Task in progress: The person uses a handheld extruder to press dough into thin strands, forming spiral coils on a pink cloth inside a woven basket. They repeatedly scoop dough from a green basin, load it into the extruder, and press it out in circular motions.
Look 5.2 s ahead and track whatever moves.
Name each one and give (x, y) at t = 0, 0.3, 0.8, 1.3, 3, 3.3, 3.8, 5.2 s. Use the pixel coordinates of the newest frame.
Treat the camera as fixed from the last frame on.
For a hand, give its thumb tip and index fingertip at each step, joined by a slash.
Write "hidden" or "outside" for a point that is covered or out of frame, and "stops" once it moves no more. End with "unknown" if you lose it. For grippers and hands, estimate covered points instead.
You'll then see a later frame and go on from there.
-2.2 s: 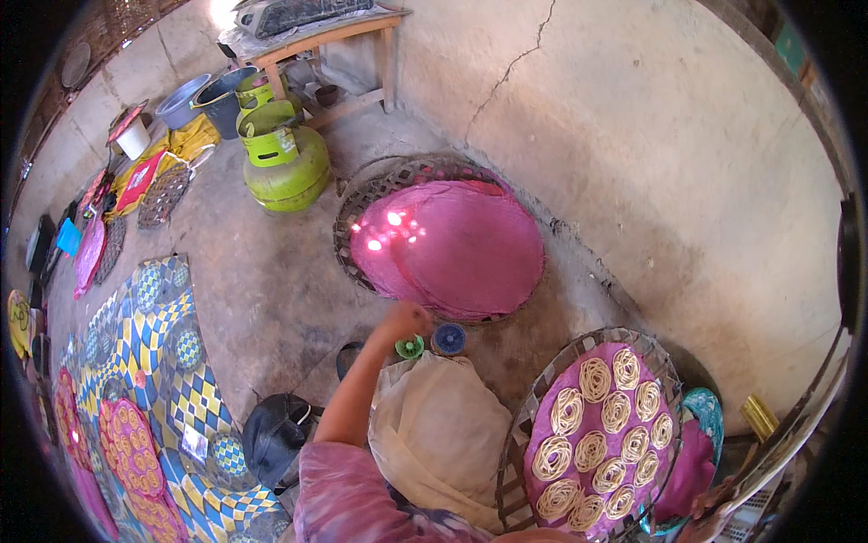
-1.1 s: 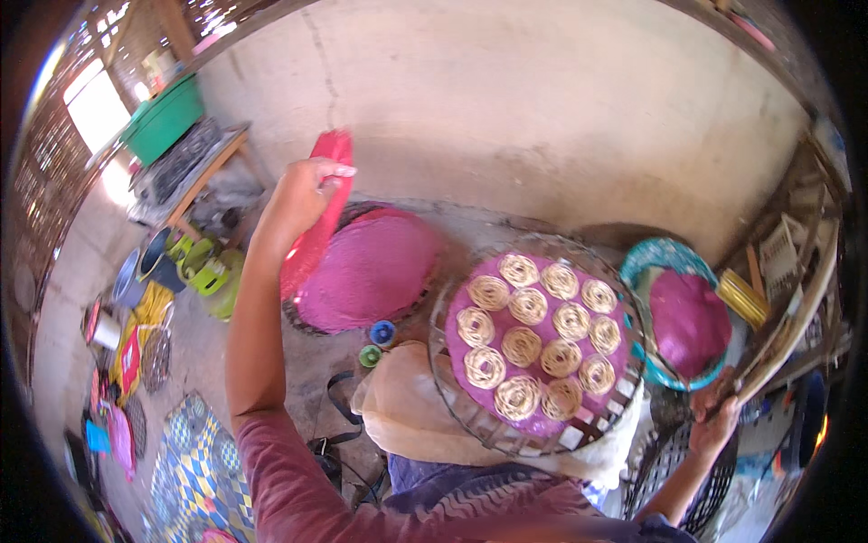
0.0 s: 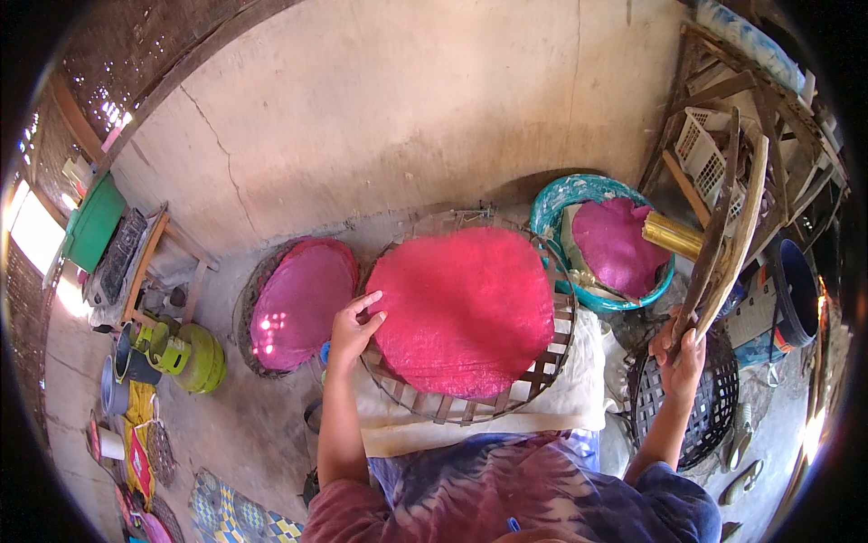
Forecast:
metal extruder body with brass barrel: (698, 247) (676, 241) (449, 323) (380, 286) (396, 267) (400, 253) (378, 327) (292, 194)
wooden extruder plunger: (734, 251) (712, 237) (462, 285) (390, 252) (397, 240) (404, 230) (389, 302) (437, 185)
left hand: (383, 316)/(379, 294) (388, 318)/(379, 296) (482, 354)/(479, 319) (231, 226)/(273, 217) (376, 257)/(393, 267) (373, 276)/(380, 273) (420, 349)/(409, 315) (309, 185)/(317, 170)
right hand: (694, 332)/(674, 309) (675, 330)/(654, 306) (540, 355)/(532, 365) (448, 236)/(454, 296) (432, 233)/(460, 264) (443, 226)/(465, 257) (456, 306)/(454, 294) (552, 204)/(543, 201)

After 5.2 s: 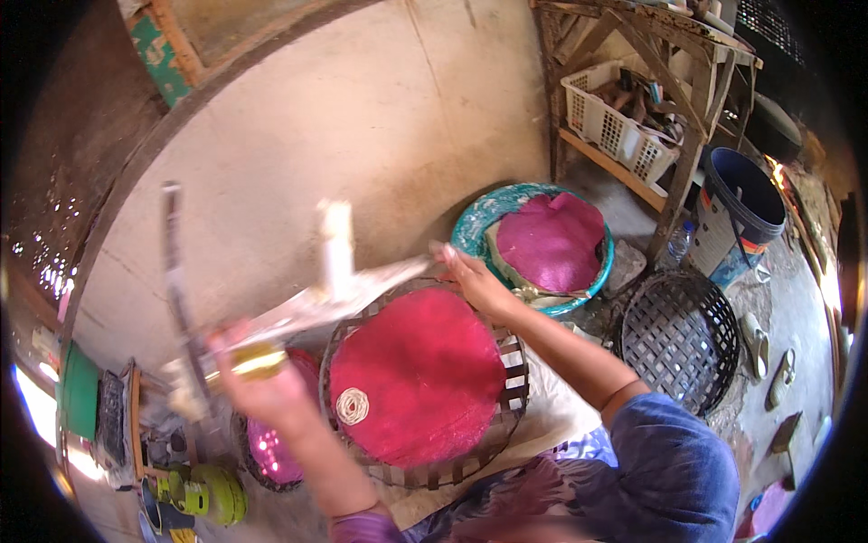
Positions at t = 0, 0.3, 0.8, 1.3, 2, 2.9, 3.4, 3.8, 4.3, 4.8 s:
metal extruder body with brass barrel: (210, 356) (177, 351) (281, 373) (351, 346) (284, 390) (374, 320) (323, 354) (280, 360) (306, 361) (295, 357)
wooden extruder plunger: (330, 292) (238, 370) (253, 370) (271, 369) hidden (298, 380) (261, 433) (258, 453) (273, 445) (271, 446)
dough-covered spatula: hidden (531, 297) (526, 302) (543, 253) (534, 297) (442, 247) (348, 353) (320, 334) (332, 323) (365, 351)
left hand: (218, 344)/(221, 326) (203, 342)/(184, 330) (294, 368)/(262, 340) (359, 350)/(334, 327) (305, 392)/(271, 374) (385, 320)/(372, 296) (329, 351)/(315, 339) (305, 354)/(284, 344) (325, 359)/(302, 343) (312, 356)/(293, 343)
right hand: (453, 251)/(447, 249) (550, 302)/(551, 299) (546, 300)/(547, 297) (590, 241)/(581, 240) (552, 300)/(545, 294) (510, 217)/(496, 209) (401, 334)/(369, 325) (389, 318)/(365, 305) (419, 310)/(377, 294) (438, 338)/(415, 320)

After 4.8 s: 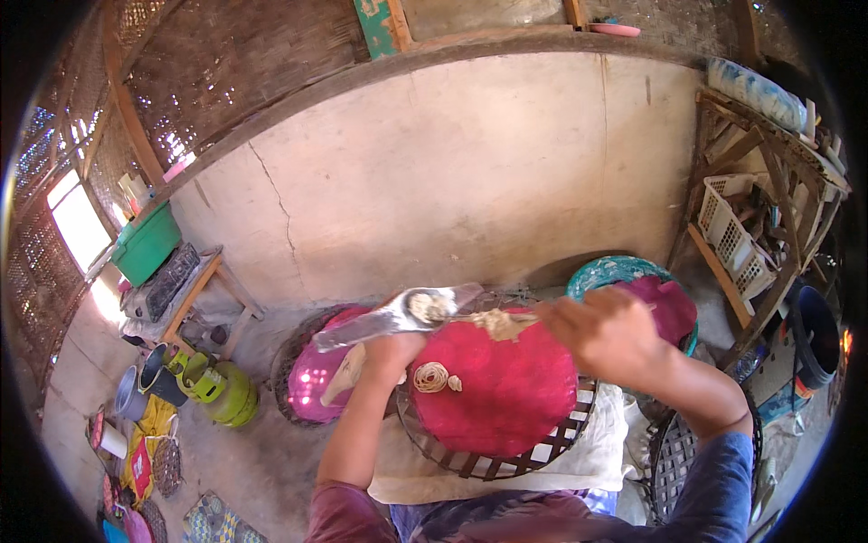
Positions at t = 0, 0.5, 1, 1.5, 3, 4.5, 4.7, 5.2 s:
metal extruder body with brass barrel: (416, 310) (435, 333) (391, 319) (377, 335) (411, 366) (453, 317) (455, 322) (438, 309)
wooden extruder plunger: (347, 372) (347, 383) (338, 391) (325, 410) (507, 434) (464, 274) (461, 285) (439, 279)
dough-covered spatula: (505, 322) (483, 341) (443, 353) (448, 362) hidden hidden hidden hidden
left hand: (432, 316)/(421, 298) (445, 336)/(439, 315) (412, 318)/(404, 309) (397, 327)/(384, 318) (411, 362)/(419, 358) (370, 254)/(400, 235) (374, 276)/(394, 258) (347, 267)/(367, 255)
right hand: (565, 334)/(555, 314) (545, 346)/(527, 328) (484, 384)/(466, 354) (502, 397)/(490, 381) (542, 389)/(472, 441) (493, 278)/(491, 321) (474, 284)/(490, 312) (461, 286)/(477, 306)

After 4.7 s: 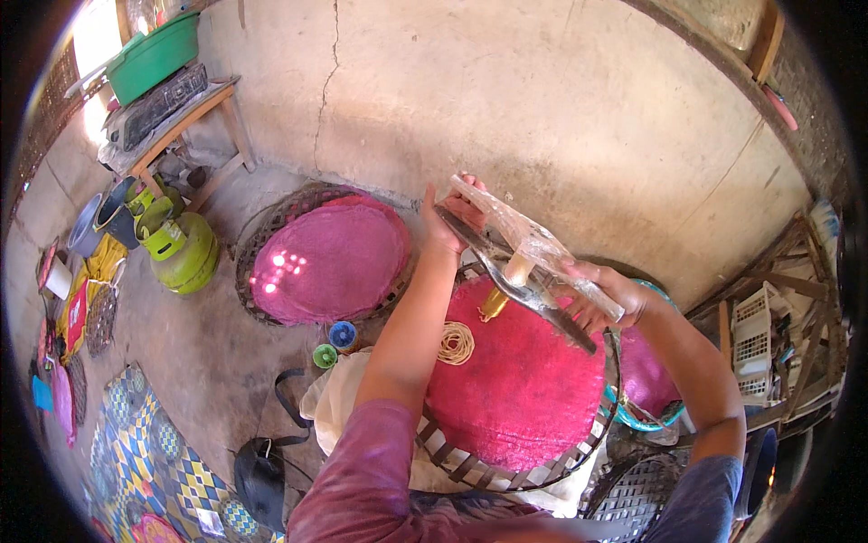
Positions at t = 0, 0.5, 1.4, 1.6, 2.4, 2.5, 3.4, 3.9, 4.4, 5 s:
metal extruder body with brass barrel: (507, 285) (510, 269) (523, 280) (528, 272) (558, 276) (556, 273) (555, 284) (560, 277) (568, 262) (585, 285)
wooden extruder plunger: (534, 246) (529, 233) (552, 255) (558, 249) (613, 235) (602, 234) (574, 254) (584, 255) (596, 247) (616, 258)
left hand: (423, 179)/(461, 169) (402, 155)/(441, 153) (496, 260)/(498, 279) (496, 255)/(491, 276) (478, 109)/(548, 123) (485, 126)/(537, 134) (472, 157)/(504, 169) (535, 242)/(537, 277) (518, 265)/(506, 261) (521, 150)/(559, 169)
right hand: (567, 261)/(549, 292) (568, 264)/(554, 287) (586, 300)/(565, 319) (587, 295)/(566, 308) (657, 271)/(591, 304) (644, 257)/(589, 302) (616, 271)/(600, 313) (622, 285)/(598, 313) (627, 282)/(604, 302) (652, 277)/(619, 318)

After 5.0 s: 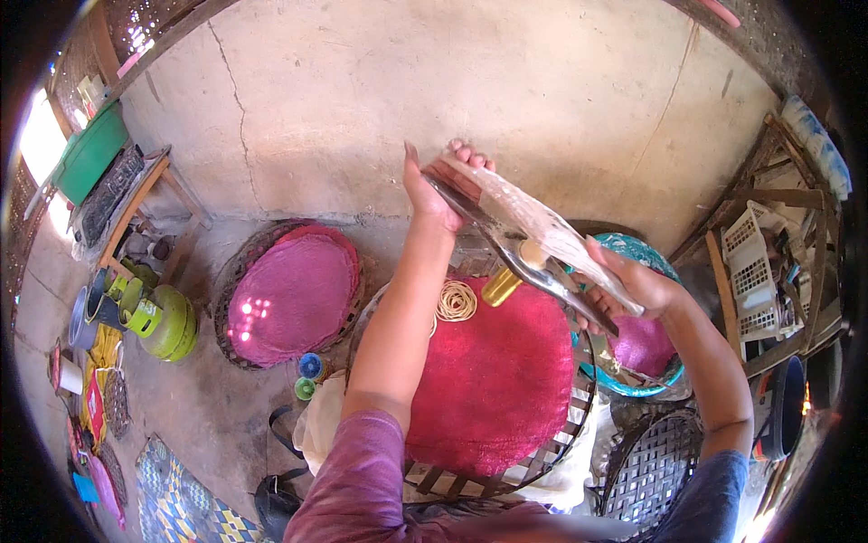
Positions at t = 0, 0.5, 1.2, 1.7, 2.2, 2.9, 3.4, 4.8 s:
metal extruder body with brass barrel: (513, 269) (523, 270) (534, 276) (551, 261) (552, 277) (551, 287) (572, 304) (568, 346)
wooden extruder plunger: (542, 229) (532, 235) (547, 247) (572, 240) (576, 250) (565, 259) (586, 280) (587, 319)
left hand: (408, 144)/(451, 151) (409, 163)/(437, 167) (494, 220)/(505, 241) (505, 263)/(496, 258) (455, 153)/(499, 160) (462, 177)/(483, 182) (525, 226)/(536, 241) (475, 216)/(505, 235)
right hand: (592, 240)/(569, 293) (574, 239)/(580, 299) (593, 269)/(583, 313) (612, 268)/(597, 303) (630, 269)/(603, 319) (612, 270)/(612, 327) (630, 294)/(612, 329) (629, 320)/(615, 373)

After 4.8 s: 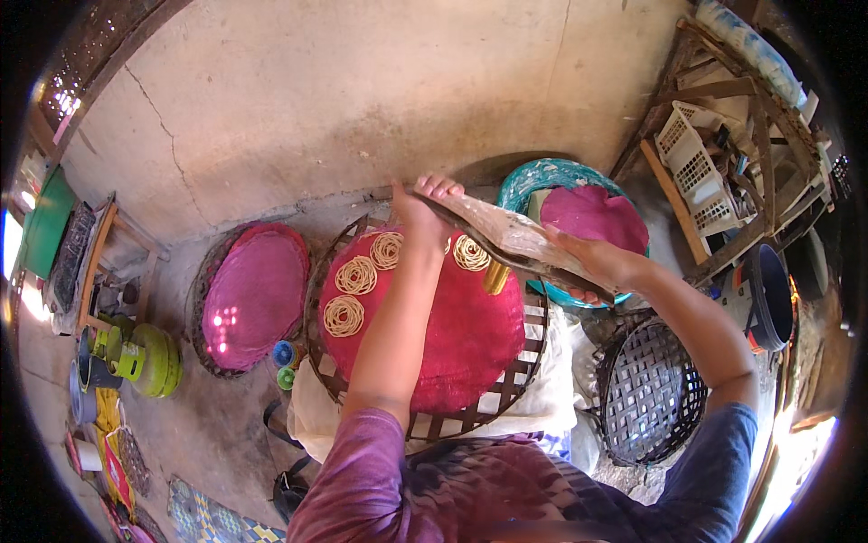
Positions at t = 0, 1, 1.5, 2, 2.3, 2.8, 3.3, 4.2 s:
metal extruder body with brass barrel: (502, 263) (520, 259) (525, 249) (536, 233) (473, 277) (248, 384) (282, 387) (349, 396)
wooden extruder plunger: (513, 233) (526, 231) (535, 220) (554, 210) (480, 250) (244, 371) (277, 374) (349, 383)
left hand: (388, 168)/(415, 175) (405, 162)/(437, 174) (501, 213)/(515, 244) (489, 278)/(475, 250) (471, 313)/(468, 267) (268, 366)/(246, 350) (301, 369)/(283, 349) (385, 393)/(372, 359)
right hand: (553, 224)/(559, 281) (571, 229)/(574, 275) (585, 225)/(577, 272) (598, 224)/(585, 266) (571, 262)/(542, 279) (518, 277)/(506, 265) (516, 274)/(497, 268) (470, 372)/(460, 328)

